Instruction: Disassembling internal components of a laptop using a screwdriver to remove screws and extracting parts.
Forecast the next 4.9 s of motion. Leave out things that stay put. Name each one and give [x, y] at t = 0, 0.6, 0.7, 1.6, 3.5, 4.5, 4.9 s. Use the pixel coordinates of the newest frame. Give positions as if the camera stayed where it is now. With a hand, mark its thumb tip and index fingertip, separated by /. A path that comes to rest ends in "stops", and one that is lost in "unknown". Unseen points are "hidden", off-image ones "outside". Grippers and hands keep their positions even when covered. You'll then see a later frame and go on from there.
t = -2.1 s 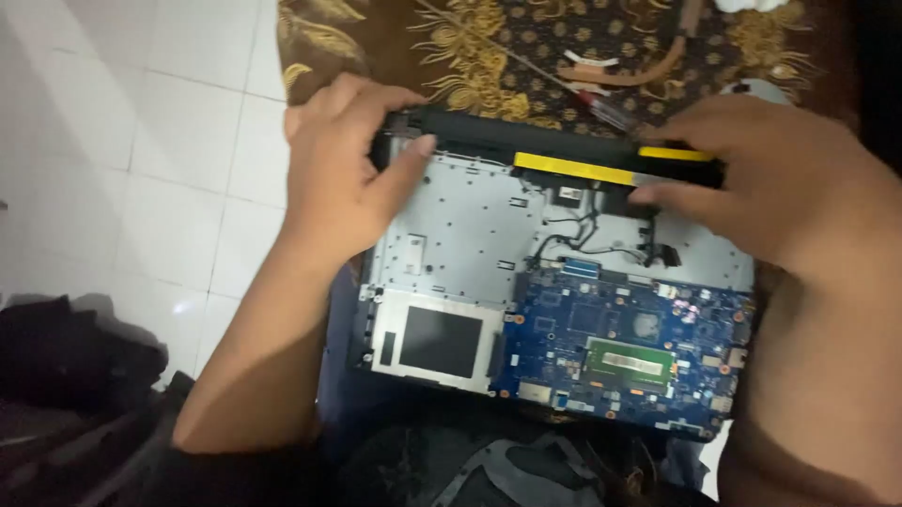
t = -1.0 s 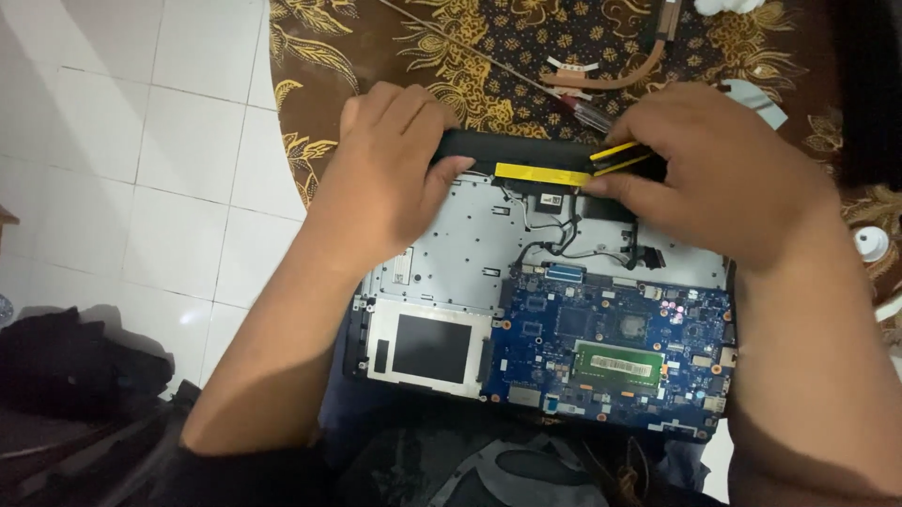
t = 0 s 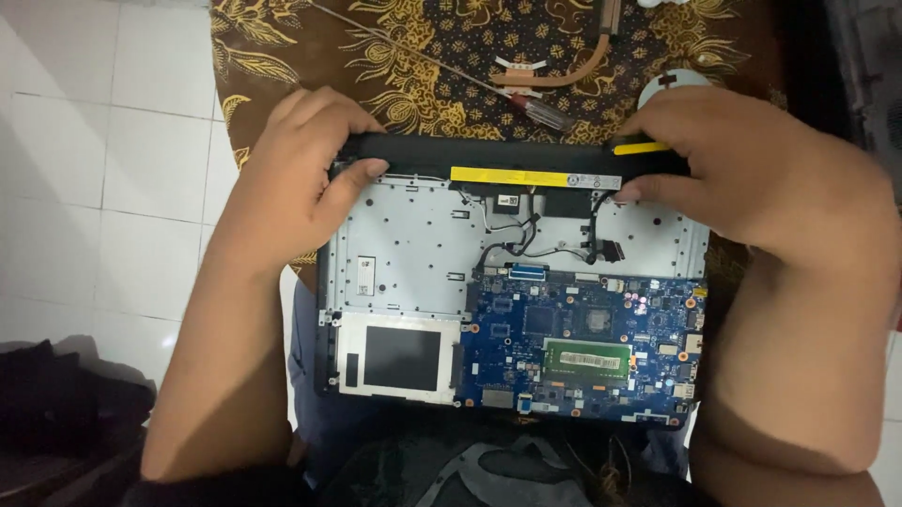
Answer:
yellow and black screwdriver: [638, 146] [652, 132] [652, 134] [659, 120] [825, 88] [675, 155] [662, 148]
left hand: [377, 158]/[376, 143] [370, 150]/[374, 137] [368, 151]/[372, 140] [354, 149]/[371, 138] [371, 126]/[396, 148] [349, 131]/[388, 145] [352, 128]/[336, 177]
right hand: [629, 192]/[624, 155] [637, 173]/[647, 151] [639, 170]/[637, 147] [647, 160]/[665, 140] [748, 89]/[735, 68] [667, 189]/[671, 165] [653, 196]/[665, 163]

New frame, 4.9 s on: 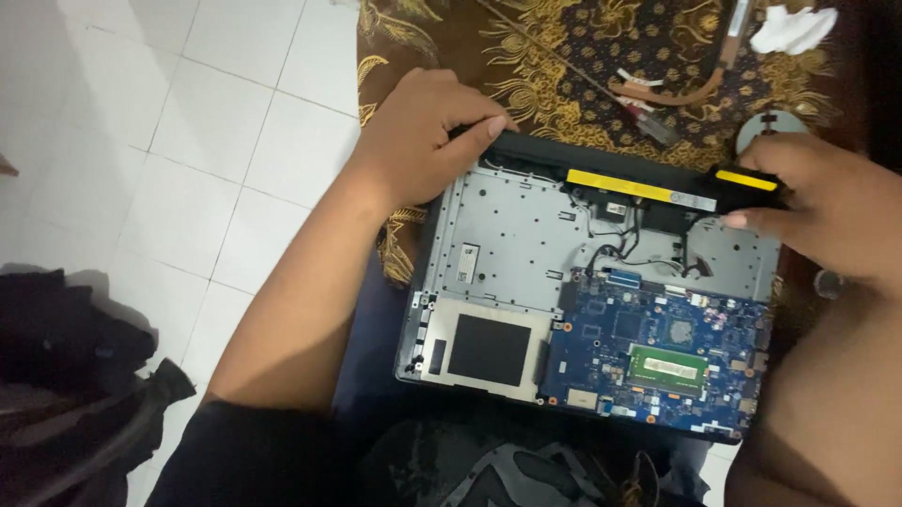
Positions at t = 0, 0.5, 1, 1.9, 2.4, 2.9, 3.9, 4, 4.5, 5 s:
yellow and black screwdriver: [744, 179] [739, 162] [730, 81] [567, 108] [542, 107] [501, 99] [539, 98] [529, 96] [544, 78] [601, 53]
left hand: [501, 116]/[465, 161] [501, 119]/[474, 160] [506, 138]/[509, 143] [504, 138]/[514, 136] [505, 144]/[510, 140] [504, 142]/[498, 156] [535, 156]/[508, 150] [522, 154]/[519, 147] [524, 150]/[511, 147] [502, 141]/[520, 127]
right hand: [728, 222]/[744, 194] [727, 204]/[729, 168] [679, 88]/[731, 25] [569, 114]/[579, 83] [551, 109]/[581, 66] [532, 70]/[519, 47] [535, 88]/[517, 63] [547, 94]/[503, 53] [530, 108]/[527, 24] [569, 63]/outside

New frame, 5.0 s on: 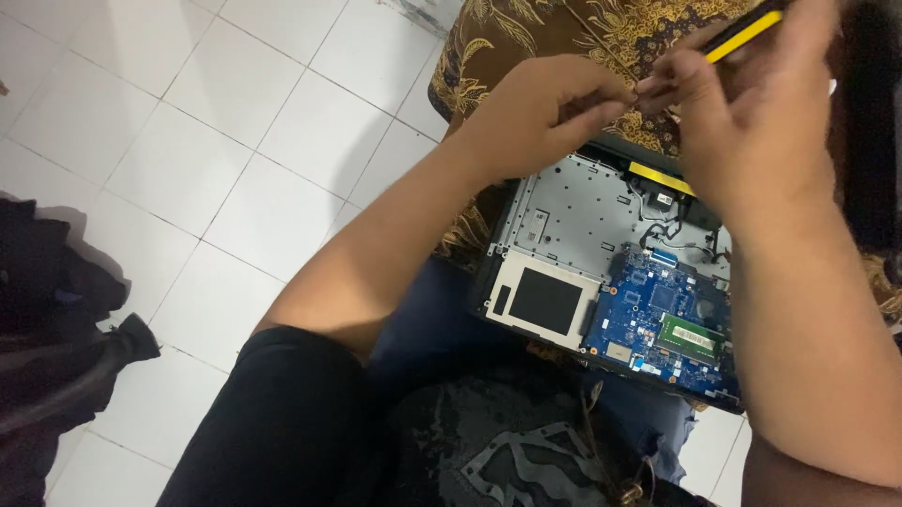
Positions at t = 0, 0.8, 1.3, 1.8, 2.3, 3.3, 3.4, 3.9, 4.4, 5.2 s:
black laptop battery with yellow label: [662, 169] [662, 169] [662, 169] [662, 169] [662, 169] [673, 156] [676, 154] [706, 161] [764, 249] outside
yellow and black screwdriver: [726, 45] [749, 225] [764, 335] [733, 336] [830, 306] [782, 205] [786, 201] [824, 250] [856, 376] outside
left hand: [614, 109]/[626, 102] [657, 161]/[646, 162] [694, 277]/[707, 278] [786, 293]/[769, 270] [594, 129]/[618, 101] [614, 123]/[596, 126] [615, 120]/[601, 119] [676, 113]/[644, 93] [820, 169]/[764, 136] [630, 122]/[617, 101]
right hand: [692, 52]/outside [729, 224]/[720, 209] [776, 304]/[769, 294] [760, 294]/[758, 339] [822, 308]/[836, 289] [772, 212]/[755, 170] [780, 214]/[762, 166] [799, 232]/[815, 179] [798, 360]/[827, 313] outside

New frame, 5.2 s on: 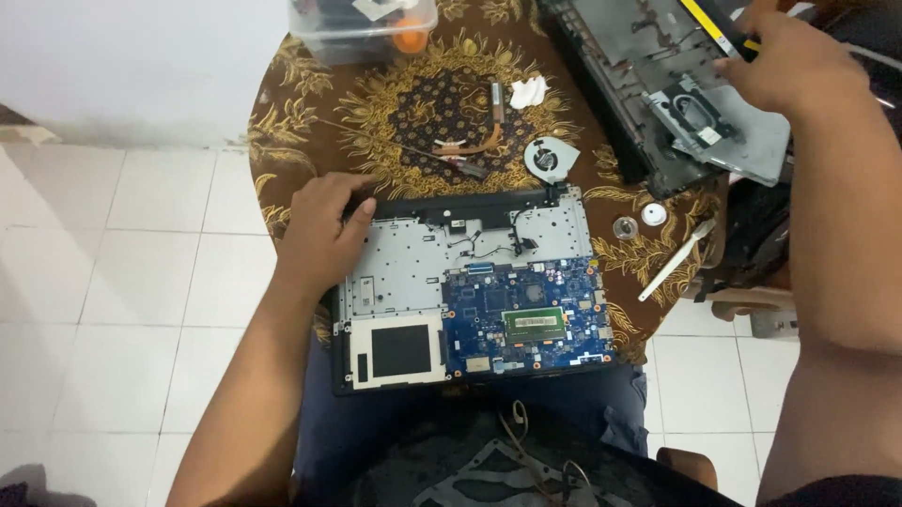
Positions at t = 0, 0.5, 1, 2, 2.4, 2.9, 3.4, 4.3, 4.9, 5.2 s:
black laptop battery with yellow label: [713, 20] [703, 27] [691, 44] hidden hidden hidden hidden hidden hidden hidden
yellow and black screwdriver: [751, 46] [750, 48] [684, 92] [500, 216] [497, 217] [495, 223] [496, 227] [515, 209] [718, 129] [660, 175]
left hand: [372, 198]/[377, 179] [379, 212]/[386, 206] [381, 214]/[386, 206] [376, 211]/[384, 207] [375, 212]/[383, 208] [375, 212]/[383, 208] [433, 232]/[430, 196] [441, 226]/[444, 198] [442, 226]/[445, 205] [441, 227]/[443, 221]
right hand: [721, 61]/[742, 29] [708, 65]/[739, 53] [706, 36]/[725, 60] [493, 230]/[491, 208] [496, 232]/[498, 208] [498, 234]/[481, 204] [512, 239]/[483, 205] [522, 221]/[509, 194] [683, 142]/[683, 111] unknown

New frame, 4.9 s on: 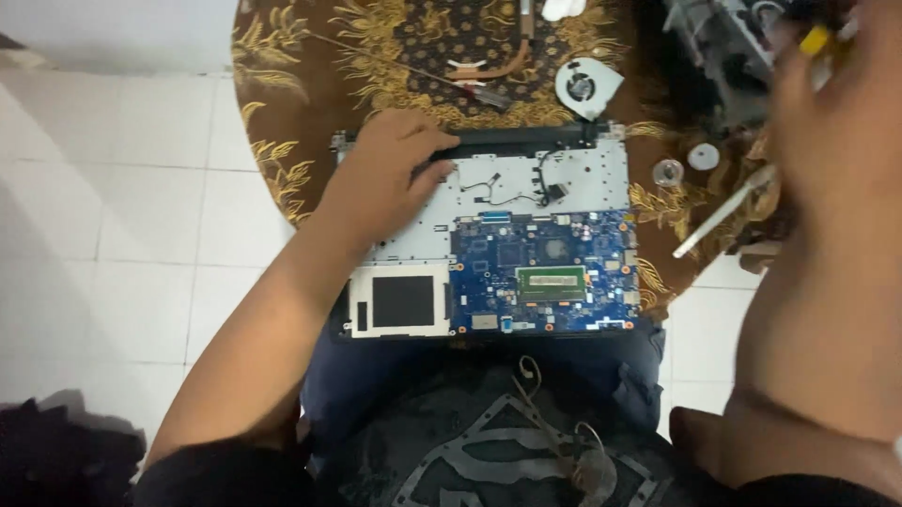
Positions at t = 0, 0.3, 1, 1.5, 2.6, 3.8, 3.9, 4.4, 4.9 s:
yellow and black screwdriver: [816, 41] [724, 105] [574, 210] [606, 193] [561, 196] [654, 96] [690, 105] [717, 162] [659, 294]
black display cable with connector: [547, 190] [547, 190] [547, 192] [569, 182] [543, 171] [602, 93] [620, 109] [635, 131] [551, 183]
thin antenna wires: [479, 186] [479, 186] [479, 186] [479, 186] [479, 186] [479, 186] [479, 186] [479, 186] [506, 197]
left hand: [451, 166]/[455, 141] [450, 167]/[452, 160] [446, 167]/[453, 158] [444, 163]/[453, 158] [443, 164]/[452, 156] [440, 161]/[453, 157] [439, 161]/[453, 157] [438, 164]/[450, 148] [499, 222]/[493, 199]

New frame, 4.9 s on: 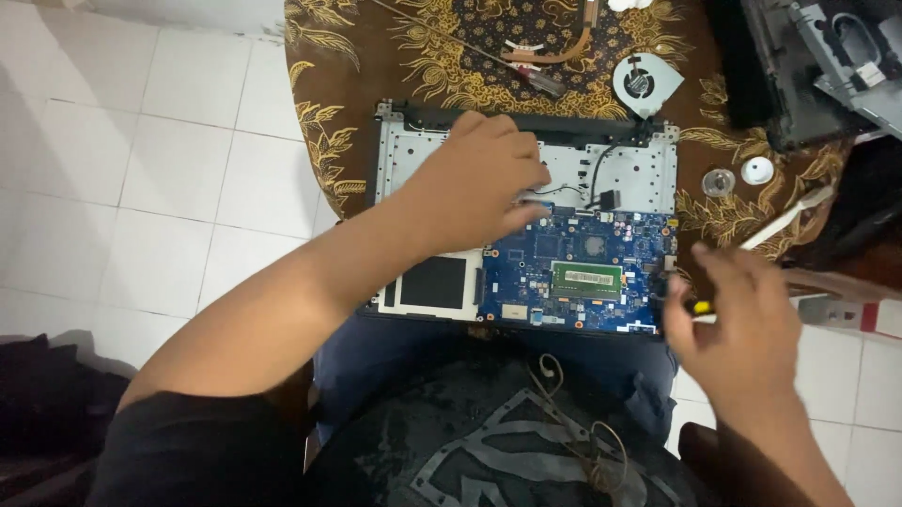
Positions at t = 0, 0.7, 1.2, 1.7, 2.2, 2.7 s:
yellow and black screwdriver: [699, 306] [691, 311] [687, 314] [685, 313] [680, 316] [678, 319]
thin antenna wires: [550, 189] [531, 170] [567, 117] [503, 145] [558, 152] [517, 126]
left hand: [543, 212]/[538, 189] [518, 170]/[502, 195] [559, 113]/[556, 129] [525, 186]/[521, 198] [561, 128]/[555, 144] [538, 43]/[536, 69]
right hand: [675, 286]/[701, 247] [669, 295]/[686, 278] [667, 293]/[668, 271] [665, 293]/[664, 275] [662, 294]/[658, 278] [660, 299]/[654, 287]

